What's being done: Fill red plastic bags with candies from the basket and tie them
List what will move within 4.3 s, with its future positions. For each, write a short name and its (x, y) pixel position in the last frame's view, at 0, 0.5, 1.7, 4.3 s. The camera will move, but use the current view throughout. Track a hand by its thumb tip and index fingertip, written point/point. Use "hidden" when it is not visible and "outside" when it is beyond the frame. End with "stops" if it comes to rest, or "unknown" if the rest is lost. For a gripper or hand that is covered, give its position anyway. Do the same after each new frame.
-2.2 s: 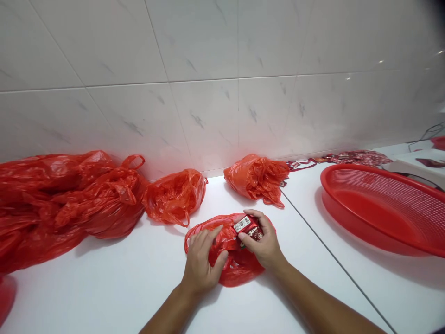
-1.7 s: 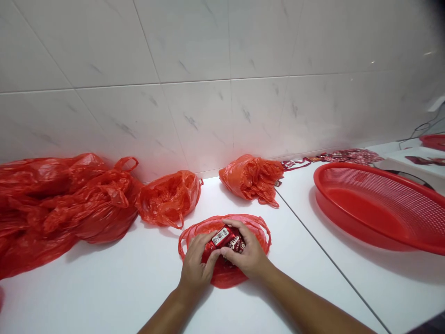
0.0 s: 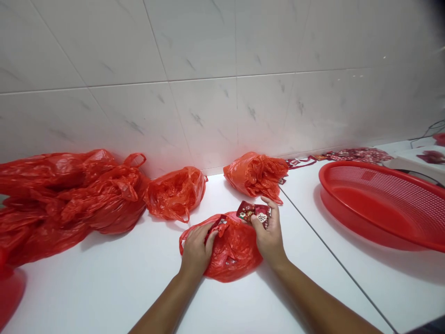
red plastic bag: (226, 248) (226, 249) (226, 249) (224, 232)
dark red candy packet: (254, 213) (245, 221) (237, 237) hidden
red candy packet with white label: (220, 225) (229, 241) (220, 249) hidden
left hand: (213, 231)/(217, 222) (229, 272)/(230, 230) (229, 257)/(221, 247) unknown
right hand: (254, 214)/(261, 200) (247, 216)/(244, 217) (242, 219)/(242, 228) (285, 209)/(264, 196)

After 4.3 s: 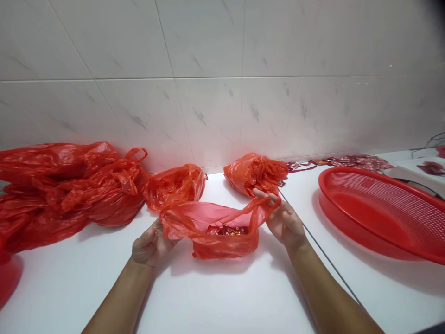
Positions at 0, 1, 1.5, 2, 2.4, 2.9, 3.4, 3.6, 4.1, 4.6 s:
red plastic bag: (221, 230) (211, 236) (228, 245) (230, 255) (227, 263) (222, 258) (227, 268) (225, 267) (230, 265) (229, 265)
right hand: (283, 211)/(263, 198) (236, 237)/(239, 206) (242, 225)/(250, 198) unknown

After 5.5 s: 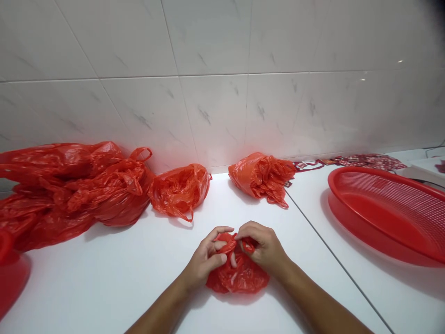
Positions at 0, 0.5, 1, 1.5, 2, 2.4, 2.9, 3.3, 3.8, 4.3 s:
red plastic bag: (236, 269) (234, 268) (224, 231) (225, 229) (223, 236) (224, 239) (236, 240) (231, 239) (233, 240) (240, 254)
left hand: (229, 253)/(234, 234) (228, 239)/(228, 245) (185, 211)/(180, 217) (204, 221)/(205, 215) (207, 221)/(212, 228) (209, 218)/(212, 228) (240, 260)/(245, 235) (224, 246)/(228, 248) (228, 247)/(232, 235) (239, 275)/(241, 231)
right hand: (244, 244)/(232, 242) (237, 245)/(228, 232) (259, 216)/(257, 229) (253, 220)/(252, 233) (246, 226)/(243, 245) (250, 216)/(251, 236) (238, 245)/(240, 262) (244, 237)/(241, 214) (239, 243)/(240, 242) (233, 252)/(232, 252)

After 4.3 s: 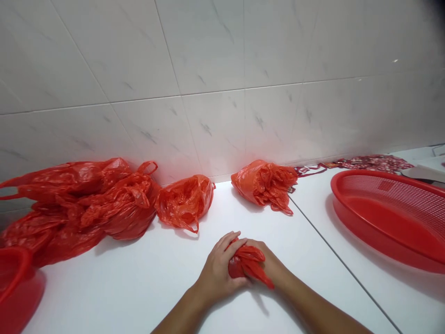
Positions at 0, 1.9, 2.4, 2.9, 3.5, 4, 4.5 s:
red plastic bag: hidden hidden hidden hidden (184, 200) (174, 201) (254, 234)
right hand: (240, 262)/(240, 262) (248, 238)/(248, 243) (248, 241)/(248, 245) (249, 242)/(248, 246) (250, 243)/(248, 247) (250, 244)/(248, 248) (261, 219)/(259, 226)

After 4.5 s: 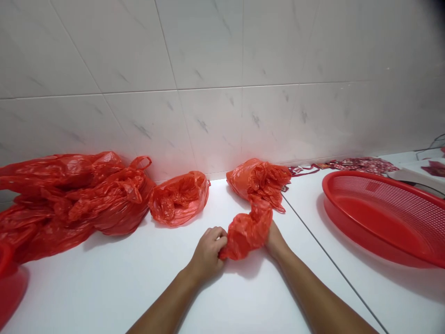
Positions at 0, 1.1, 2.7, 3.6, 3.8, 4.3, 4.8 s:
red plastic bag: (247, 232) (227, 224) (222, 232) (232, 236) (235, 239) stops
left hand: (222, 252)/(226, 255) (235, 259)/(247, 255) (231, 250)/(227, 229) (219, 236)/(211, 244) (224, 247)/(220, 244) (219, 230)/(218, 229) (232, 251)/(229, 225)
right hand: (254, 217)/(252, 223) (255, 221)/(255, 221) (212, 279)/(206, 250) (246, 231)/(251, 242) (247, 228)/(253, 239) (248, 243)/(244, 225) (249, 236)/(245, 232)

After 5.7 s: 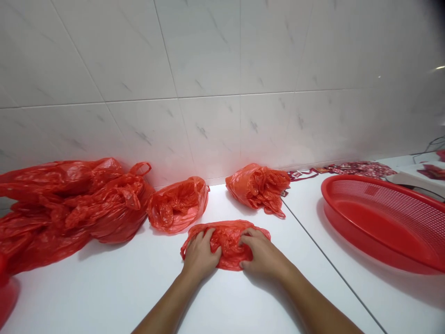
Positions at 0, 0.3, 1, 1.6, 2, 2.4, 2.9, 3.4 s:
red plastic bag: (227, 244) (226, 243) (233, 247) (230, 263) (229, 258) (228, 259) (234, 256) (235, 254)
left hand: (215, 247)/(213, 229) (217, 253)/(216, 230) (224, 260)/(222, 235) (217, 287)/(223, 250) (212, 269)/(221, 251) (215, 273)/(220, 253) (213, 269)/(219, 253) (213, 265)/(219, 251)
right hand: (246, 261)/(240, 251) (243, 243)/(237, 243) (232, 263)/(230, 235) (241, 307)/(227, 252) (239, 275)/(230, 242) (239, 257)/(234, 236) (255, 219)/(252, 219) (277, 206)/(276, 199)

